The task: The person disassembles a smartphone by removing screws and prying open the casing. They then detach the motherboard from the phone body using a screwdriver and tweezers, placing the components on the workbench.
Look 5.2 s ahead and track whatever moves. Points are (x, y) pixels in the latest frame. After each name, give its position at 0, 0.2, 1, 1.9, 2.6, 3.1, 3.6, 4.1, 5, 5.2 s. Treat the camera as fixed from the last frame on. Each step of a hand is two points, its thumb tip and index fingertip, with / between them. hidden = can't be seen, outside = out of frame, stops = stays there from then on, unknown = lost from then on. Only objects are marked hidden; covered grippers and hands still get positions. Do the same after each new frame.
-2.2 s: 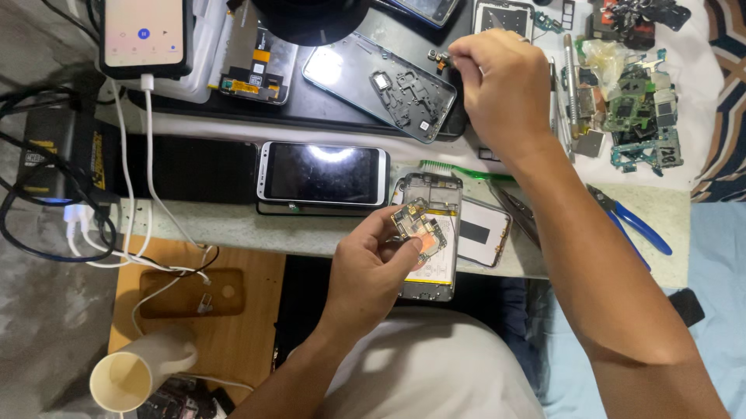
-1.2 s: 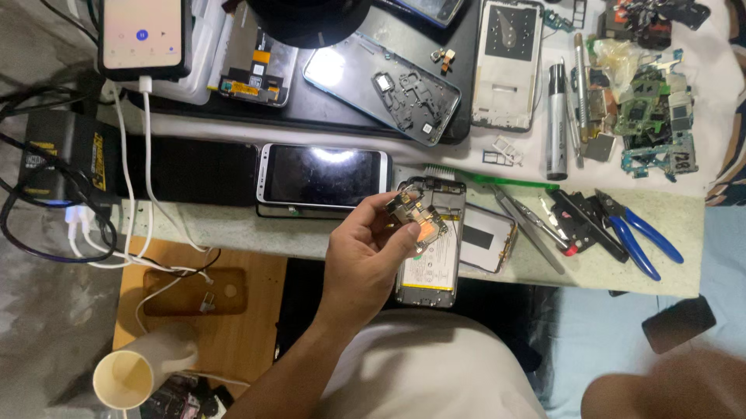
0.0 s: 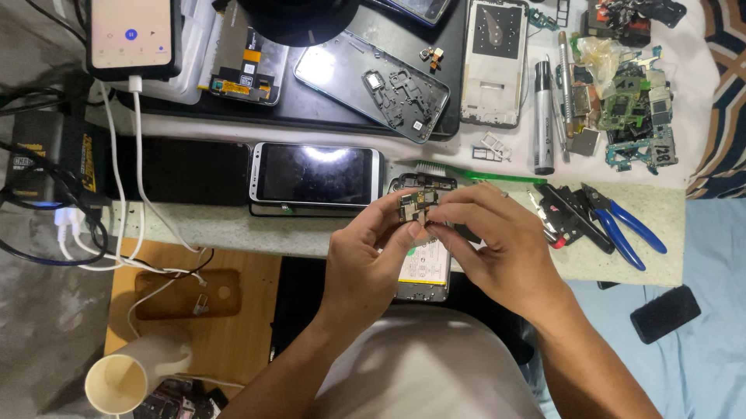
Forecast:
phone motherboard with copper patch: (417, 209) (418, 209) (419, 210) (417, 211) (407, 220) (414, 213) (418, 206) (423, 215) (420, 242) (420, 243)
left hand: (420, 227)/(416, 192) (420, 229)/(418, 194) (424, 229)/(423, 195) (423, 223)/(418, 200) (418, 234)/(412, 211) (392, 218)/(391, 195) (392, 216)/(391, 193) (401, 223)/(403, 201) (399, 240)/(396, 231) (397, 242)/(394, 232)
right hand: (436, 231)/(436, 211) (441, 229)/(434, 214) (442, 230)/(442, 217) (431, 230)/(438, 218) (474, 179)/(479, 172) (429, 59)/(431, 57) (442, 216)/(452, 186) (439, 242)/(455, 213) (431, 270)/(446, 240) (432, 269)/(446, 240)

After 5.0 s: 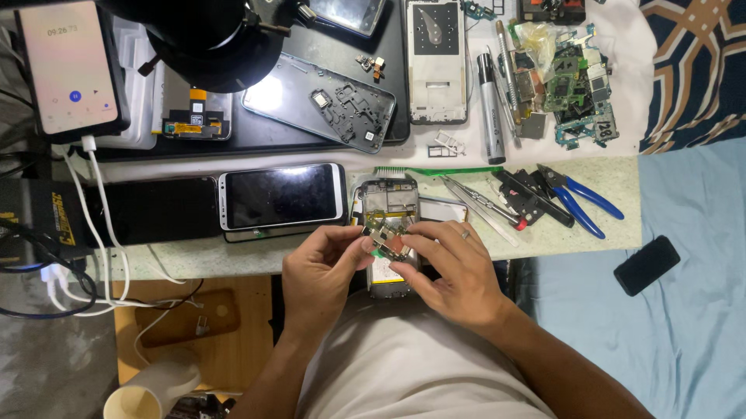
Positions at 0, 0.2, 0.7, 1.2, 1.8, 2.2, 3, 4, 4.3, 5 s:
phone motherboard with copper patch: (388, 240) (387, 242) (392, 235) (425, 88) (420, 82) (414, 90) stops
left hand: (365, 242)/(364, 233) (365, 244)/(362, 233) (360, 250)/(356, 231) (371, 254)/(365, 243) (372, 255)/(366, 245) (372, 255)/(365, 244) (416, 308)/(381, 246) (413, 301)/(381, 241) stops
right hand: (397, 266)/(404, 238) (398, 266)/(405, 237) (406, 258)/(411, 233) (442, 113)/(451, 96) (432, 105)/(444, 91) (432, 116)/(439, 98) (444, 249)/(451, 227) (532, 82)/(544, 73) (515, 82)/(539, 63) (543, 64)/(556, 38)

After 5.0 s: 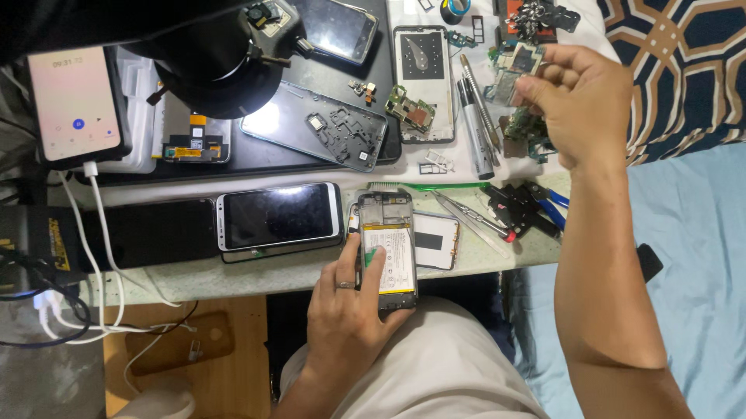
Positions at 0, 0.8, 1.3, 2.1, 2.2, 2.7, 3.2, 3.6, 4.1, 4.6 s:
opened phone body with white battery: (388, 250) (387, 250) (387, 250) (388, 247) (388, 247) (388, 246) (398, 248) (397, 250) (408, 225) (413, 223)
circuit board with silver shields: (515, 74) (464, 102) (411, 108) (414, 129) (415, 126) (418, 119) stops
left hand: (409, 314)/(379, 255) (411, 310)/(377, 255) (410, 314)/(377, 253) (411, 310)/(376, 249) (411, 311)/(376, 250) (411, 307)/(377, 248) (420, 322)/(385, 254) (387, 271)/(389, 236) (393, 265)/(396, 213) (393, 262)/(400, 207)
right hand: (521, 81)/(531, 57) (470, 117)/(500, 90) (417, 117)/(433, 99) (419, 153)/(428, 129) (422, 147)/(429, 124) (428, 193)/(436, 180) (419, 259)/(429, 205) (433, 247)/(435, 212) (410, 250)/(411, 211) (413, 248)/(416, 208)

